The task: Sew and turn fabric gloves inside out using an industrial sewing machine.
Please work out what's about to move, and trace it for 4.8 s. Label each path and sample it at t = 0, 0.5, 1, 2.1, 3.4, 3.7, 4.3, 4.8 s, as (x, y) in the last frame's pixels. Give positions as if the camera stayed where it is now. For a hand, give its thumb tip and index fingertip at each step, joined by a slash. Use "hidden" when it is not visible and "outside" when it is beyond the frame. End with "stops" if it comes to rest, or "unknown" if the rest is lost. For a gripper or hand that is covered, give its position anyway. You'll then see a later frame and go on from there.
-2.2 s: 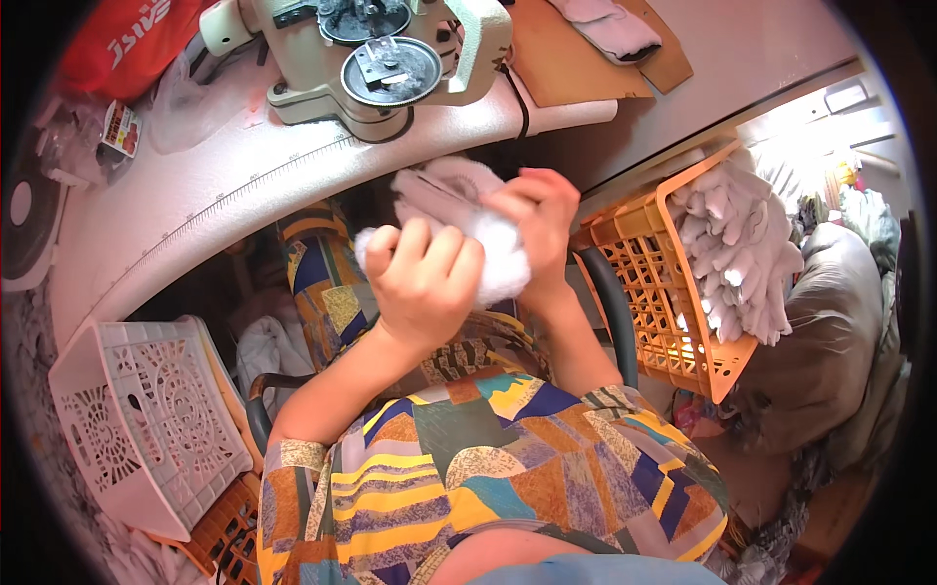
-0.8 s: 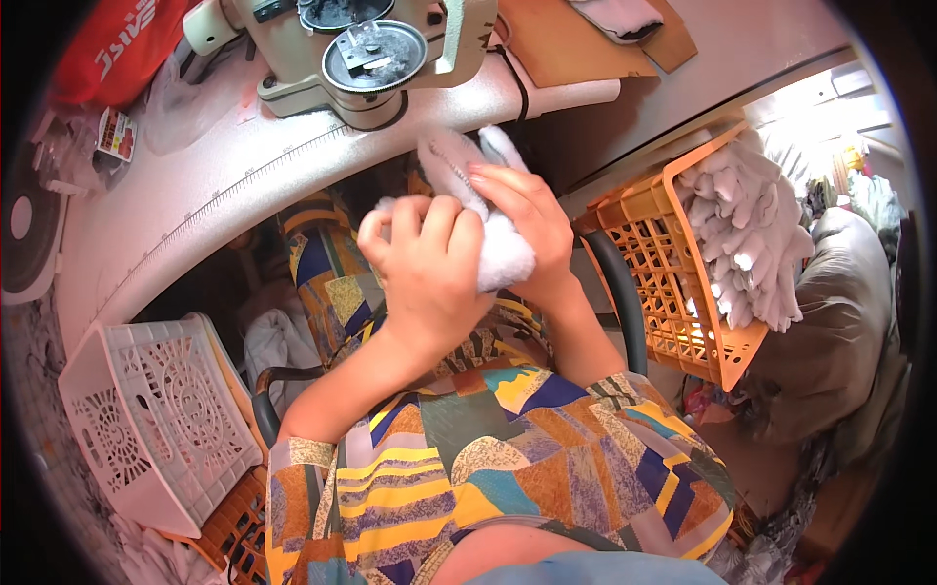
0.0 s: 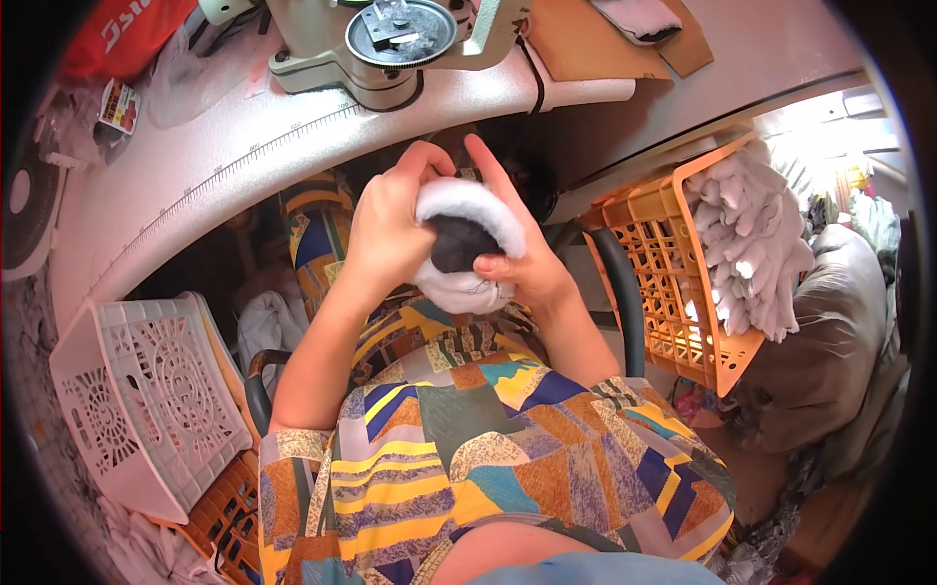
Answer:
white fleece glove with black lining: (467, 244) (454, 210) (481, 198) (499, 245) (506, 186) (500, 199) (502, 237) (513, 197)
left hand: (431, 212)/(442, 170) (457, 230)/(454, 220) (473, 229)/(472, 207) (474, 212)/(488, 184) (490, 222)/(491, 204) (477, 225)/(484, 205) (481, 205)/(480, 176) (480, 232)/(489, 213)
right hand: (476, 273)/(463, 158) (472, 196)/(501, 152) (484, 197)/(499, 165) (524, 303)/(464, 178) (493, 182)/(514, 176) (479, 196)/(497, 143) (526, 233)/(521, 112) (518, 178)/(555, 152)

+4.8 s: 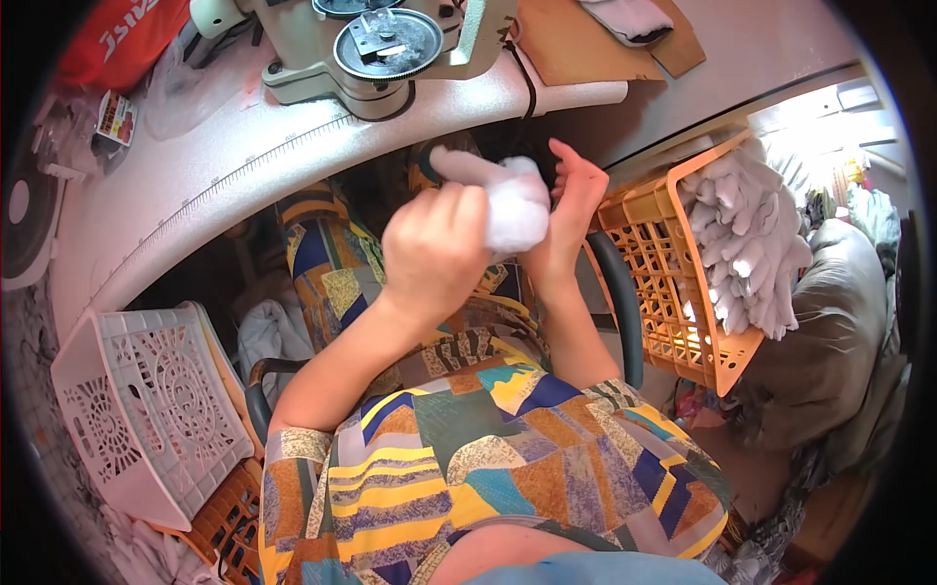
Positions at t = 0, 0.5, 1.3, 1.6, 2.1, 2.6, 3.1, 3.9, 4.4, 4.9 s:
white fleece glove with black lining: (505, 202) (473, 196) (464, 218) (469, 204) (476, 208) (491, 200) (486, 203) (472, 221) (422, 243) (427, 244)
left hand: (473, 237)/(481, 219) (485, 247)/(502, 212) (460, 260)/(439, 193) (476, 254)/(484, 227) (494, 244)/(488, 220) (473, 180)/(476, 151) (446, 197)/(441, 168) (470, 280)/(473, 265) (247, 104)/(245, 95) (244, 108)/(242, 102)
right hand: (510, 182)/(546, 156) (497, 220)/(502, 188) (477, 235)/(501, 178) (488, 234)/(510, 184) (478, 184)/(499, 155) (509, 206)/(519, 100) (502, 209)/(493, 115) (482, 191)/(502, 192) (461, 272)/(460, 233) (500, 286)/(479, 245)

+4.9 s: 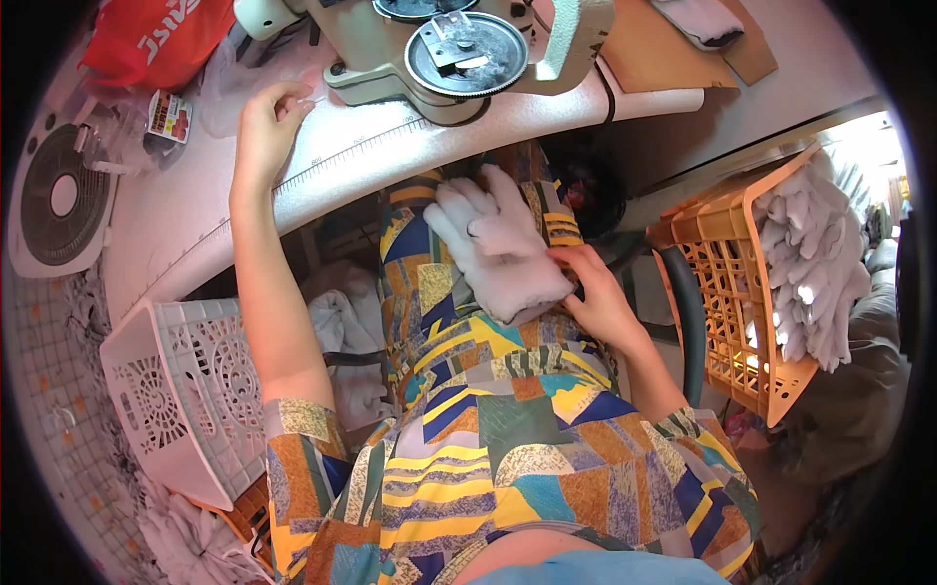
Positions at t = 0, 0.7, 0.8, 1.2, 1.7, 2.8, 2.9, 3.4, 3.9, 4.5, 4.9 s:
white fleece glove with black lining: (501, 249) (499, 249) (497, 249) (493, 220) (497, 236) (493, 239) (491, 245) (493, 242) (491, 213) (453, 119) (465, 112)
small fabric label: (306, 91) (305, 97) (286, 99) (517, 253) (596, 232) (486, 216) (486, 221) (491, 227) (483, 198) hidden hidden
left hand: (310, 106)/(307, 99) (293, 107)/(296, 106) (273, 105)/(274, 103) (500, 254)/(507, 250) (543, 289)/(548, 257) (472, 211)/(473, 207) (471, 215)/(472, 213) (475, 214)/(475, 200) (462, 180)/(460, 170) (395, 81)/(386, 69) (405, 81)/(401, 64)
right hand: (571, 296)/(554, 253) (577, 288)/(546, 253) (576, 289)/(547, 251) (538, 281)/(530, 258) (605, 237)/(607, 222) (504, 211)/(509, 198) (504, 213)/(509, 200) (508, 213)/(513, 201) (505, 183)/(505, 142) (507, 57)/(500, 47) (516, 55)/(504, 36)

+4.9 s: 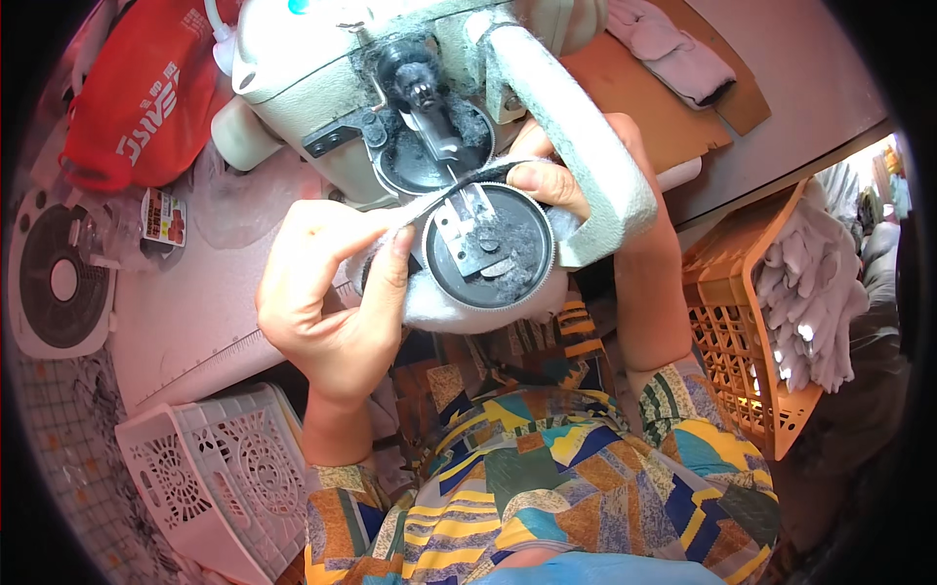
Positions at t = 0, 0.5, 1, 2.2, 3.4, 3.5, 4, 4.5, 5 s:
white fleece glove with black lining: (466, 292) (527, 264) (526, 257) (804, 331) (801, 254) (813, 237) hidden hidden hidden
white fleece glove with black lining: (671, 54) (671, 54) (671, 54) (671, 54) (671, 54) (671, 54) (658, 43) (716, 251) (569, 341)
left hand: (398, 228)/(392, 218) (407, 239)/(405, 223) (405, 245)/(402, 225) (456, 272)/(456, 272) (421, 271)/(421, 269) (412, 274)/(413, 270) (435, 262)/(434, 260) (542, 266)/(586, 259) (543, 363)/(537, 286)
right hand: (511, 189)/(496, 159) (556, 146)/(545, 145) (552, 154)/(537, 153) (894, 356)/(890, 333) (763, 238)/(770, 234) (777, 233)/(783, 229) (689, 62)/(691, 76) (698, 320)/(699, 289) (609, 346)/(621, 292)

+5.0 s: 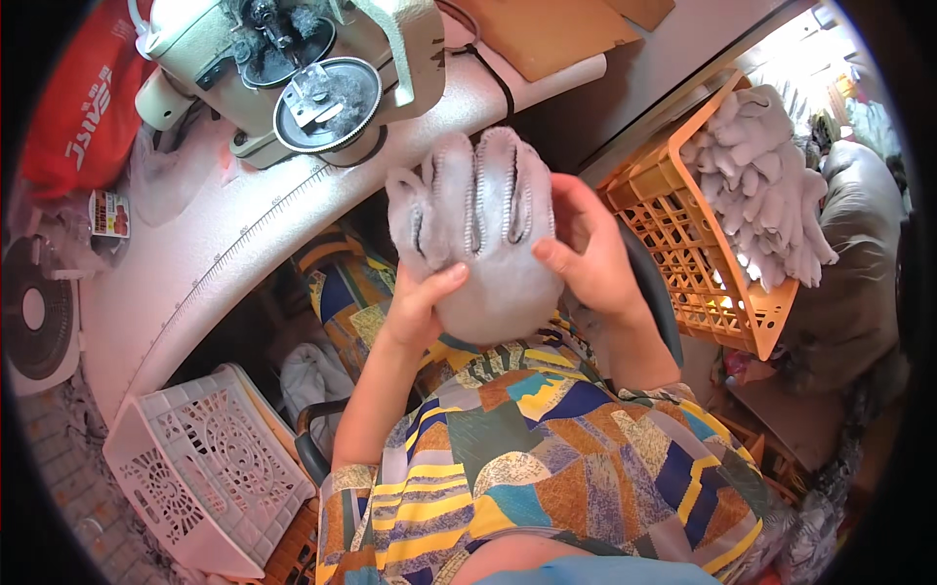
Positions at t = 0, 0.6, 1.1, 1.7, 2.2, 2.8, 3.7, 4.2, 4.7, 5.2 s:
white fleece glove with black lining: (480, 234) (366, 274) (454, 276) (483, 241) (514, 211) (553, 195) (488, 231) (504, 213) (503, 233) (507, 261)
left hand: (465, 269)/(452, 200) (304, 262)/(317, 233) (503, 318)/(406, 288) (477, 304)/(501, 267) (545, 287)/(533, 271) (514, 254)/(519, 227) (442, 263)/(436, 206) (511, 246)/(491, 237) (472, 233)/(458, 228) (469, 244)/(475, 212)
right hand: (530, 237)/(536, 185) (476, 328)/(445, 299) (525, 271)/(541, 259) (514, 260)/(510, 225) (541, 204)/(554, 188) (555, 180)/(577, 149) (556, 263)/(535, 186) (505, 223)/(526, 212) (506, 238)/(521, 171) (557, 309)/(474, 185)

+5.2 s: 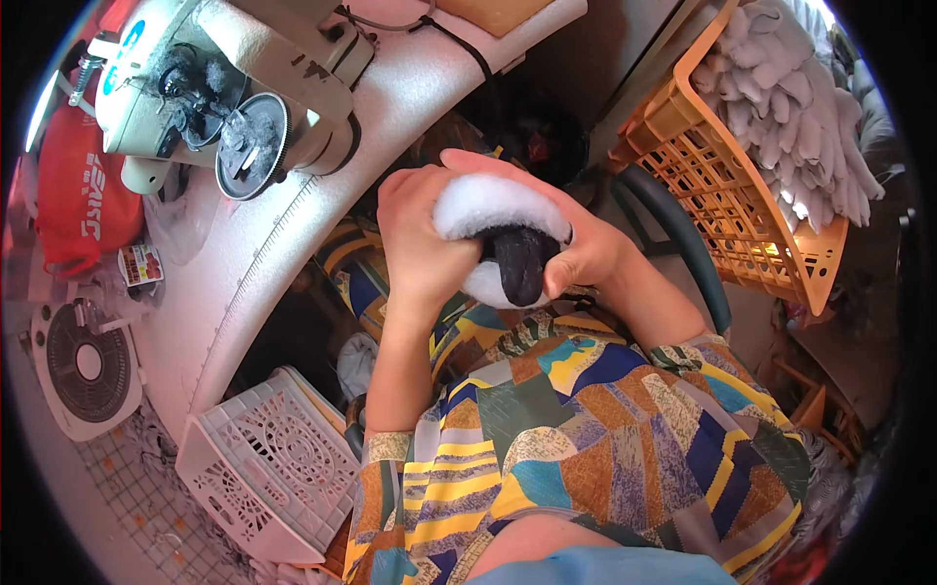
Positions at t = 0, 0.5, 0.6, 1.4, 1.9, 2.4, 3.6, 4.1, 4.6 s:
white fleece glove with black lining: (501, 238) (513, 212) (492, 203) (477, 247) (506, 211) (491, 222) (463, 226) (464, 203) (487, 212)
left hand: (470, 223)/(468, 188) (521, 261)/(514, 251) (501, 251)/(492, 234) (443, 231)/(440, 184) (511, 259)/(497, 249) (501, 264)/(486, 237) (428, 246)/(426, 212) (470, 249)/(465, 221) (501, 270)/(496, 238)
right hand: (549, 292)/(451, 164) (510, 169)/(526, 148) (507, 198)/(504, 162) (497, 277)/(430, 189) (499, 181)/(497, 143) (464, 200)/(460, 183) (477, 254)/(438, 158) (474, 196)/(472, 158) (464, 169)/(464, 106)

